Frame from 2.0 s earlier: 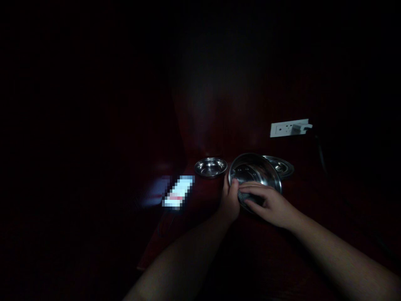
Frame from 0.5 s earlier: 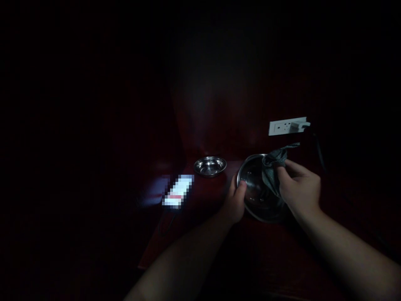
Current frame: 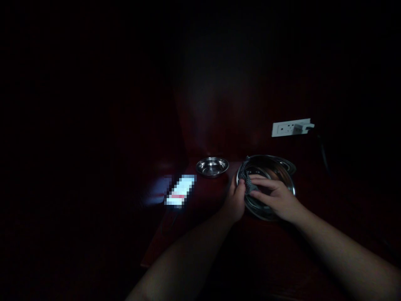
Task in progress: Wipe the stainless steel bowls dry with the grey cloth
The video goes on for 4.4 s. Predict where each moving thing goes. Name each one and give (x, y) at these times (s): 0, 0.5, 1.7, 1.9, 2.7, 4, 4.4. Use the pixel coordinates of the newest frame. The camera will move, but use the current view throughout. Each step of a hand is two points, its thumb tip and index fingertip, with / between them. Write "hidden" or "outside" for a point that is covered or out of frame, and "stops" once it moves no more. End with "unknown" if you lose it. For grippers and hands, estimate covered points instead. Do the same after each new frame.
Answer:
deep stainless steel bowl: (266, 187) (255, 180) (266, 186) (263, 185) (246, 175) (257, 179) (251, 174)
grey cloth: (251, 189) (252, 199) (257, 178) (254, 183) (252, 194) (254, 180) (251, 192)
left hand: (241, 178)/(245, 170) (236, 176)/(235, 167) (250, 182)/(246, 167) (249, 181)/(244, 167) (241, 179)/(228, 164) (259, 191)/(239, 166) (247, 183)/(231, 164)
right hand: (250, 193)/(244, 184) (251, 202)/(244, 200) (261, 176)/(256, 167) (253, 184)/(248, 177) (251, 198)/(244, 195) (250, 189)/(250, 185) (249, 197)/(245, 193)

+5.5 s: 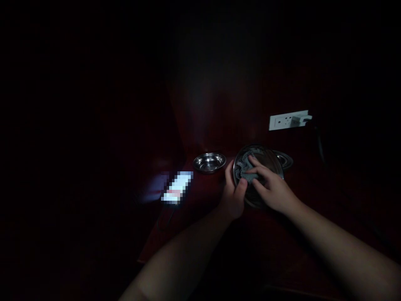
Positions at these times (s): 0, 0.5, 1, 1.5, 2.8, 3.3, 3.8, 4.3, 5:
deep stainless steel bowl: (258, 176) (254, 175) (246, 169) (251, 174) (245, 171) (239, 168) (242, 169) (257, 178) (255, 178)
grey cloth: (248, 168) (248, 188) (249, 191) (247, 190) (248, 177) (247, 192) (248, 191) (252, 186) (249, 170)
left hand: (244, 177)/(236, 161) (241, 177)/(231, 161) (239, 181)/(226, 159) (235, 174)/(228, 161) (244, 182)/(226, 160) (237, 175)/(219, 158) (237, 175)/(222, 158) (244, 177)/(236, 161) (245, 177)/(236, 160)
right hand: (252, 180)/(245, 175) (246, 192)/(239, 189) (249, 196)/(242, 194) (245, 193)/(236, 183) (247, 188)/(246, 186) (244, 207)/(234, 188) (242, 197)/(237, 193) (250, 174)/(242, 177) (255, 178)/(246, 163)

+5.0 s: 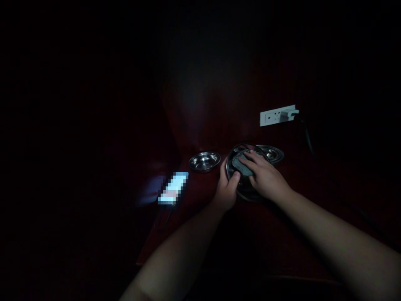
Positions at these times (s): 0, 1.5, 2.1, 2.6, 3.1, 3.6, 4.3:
deep stainless steel bowl: (248, 172) (236, 163) (236, 163) (236, 162) (237, 163) (238, 164) (241, 167)
grey cloth: (242, 166) (243, 184) (244, 185) (244, 185) (243, 185) (244, 182) (242, 182)
left hand: (238, 172)/(230, 157) (225, 168)/(215, 156) unknown
right hand: (249, 173)/(240, 159) (241, 191)/(234, 190) (241, 193)/(233, 189) (242, 193)/(236, 190) (248, 192)/(235, 189) (248, 186)/(237, 181) (245, 182)/(240, 182)

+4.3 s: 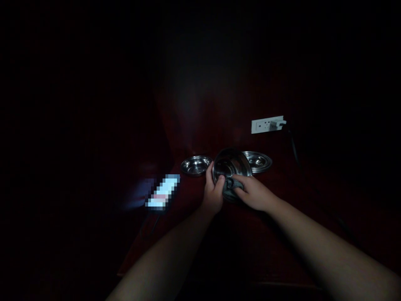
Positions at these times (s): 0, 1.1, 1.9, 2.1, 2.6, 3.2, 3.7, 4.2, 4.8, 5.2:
deep stainless steel bowl: (232, 173) (238, 177) (229, 172) (231, 172) (230, 172) (222, 169) stops
left hand: (222, 175)/(213, 162) (229, 178)/(219, 165) (222, 174)/(211, 164) (223, 174)/(212, 164) (222, 175)/(213, 163) (215, 171)/(205, 162) unknown
right hand: (235, 188)/(230, 188) (237, 191)/(231, 188) (233, 194)/(229, 187) (238, 190)/(231, 185) (229, 193)/(224, 195) (228, 197)/(221, 193) (228, 193)/(221, 193) (231, 193)/(225, 188) (232, 192)/(229, 189) (232, 191)/(231, 192)

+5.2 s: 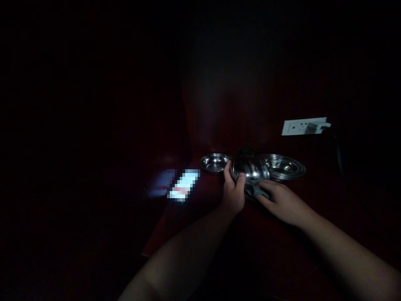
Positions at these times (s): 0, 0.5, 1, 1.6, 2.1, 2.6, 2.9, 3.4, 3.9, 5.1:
deep stainless steel bowl: (249, 171) (249, 171) (250, 171) (250, 171) (253, 173) (270, 181) (273, 185) (268, 180) (255, 172) (250, 171)
grey cloth: (256, 191) (253, 191) (255, 191) (254, 191) (255, 193) (267, 179) (270, 182) (266, 172) (262, 191) (262, 192)
left hand: (241, 174)/(230, 162) (242, 174)/(231, 161) (240, 172)/(230, 161) (241, 172)/(230, 161) (243, 174)/(232, 162) (266, 186)/(247, 165) (272, 191)/(250, 166) (260, 184)/(243, 164) (250, 178)/(234, 162) (239, 169)/(228, 162)
right hand: (256, 195)/(255, 196) (253, 193)/(251, 199) (253, 196)/(251, 195) (255, 197)/(251, 199) (257, 199)/(245, 197) (267, 181)/(262, 172) (267, 185)/(263, 166) (270, 183)/(261, 172) (263, 193)/(256, 188) (256, 197)/(252, 196)

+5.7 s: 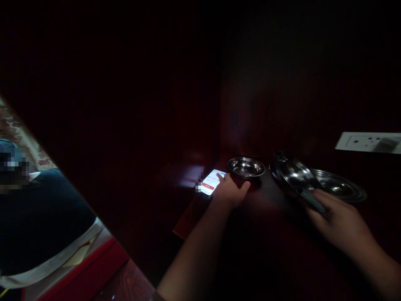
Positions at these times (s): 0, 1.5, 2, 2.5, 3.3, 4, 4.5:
deep stainless steel bowl: (297, 178) (289, 183) (316, 202) (310, 200) (298, 191) (292, 186) (288, 181)
grey cloth: (312, 201) (293, 201) (311, 197) (369, 186) (301, 191) (297, 193) (295, 204)
left hand: (249, 183)/(228, 175) (277, 184)/(271, 174) (306, 203)/(298, 184) (294, 195)/(288, 183) (287, 190)/(282, 178) (285, 187)/(274, 171) (279, 184)/(267, 169)
right hand: (307, 204)/(300, 197) (290, 204)/(279, 203) (324, 186)/(309, 182) (397, 192)/(375, 180) (306, 204)/(291, 187) (309, 210)/(284, 189) (295, 201)/(284, 206)

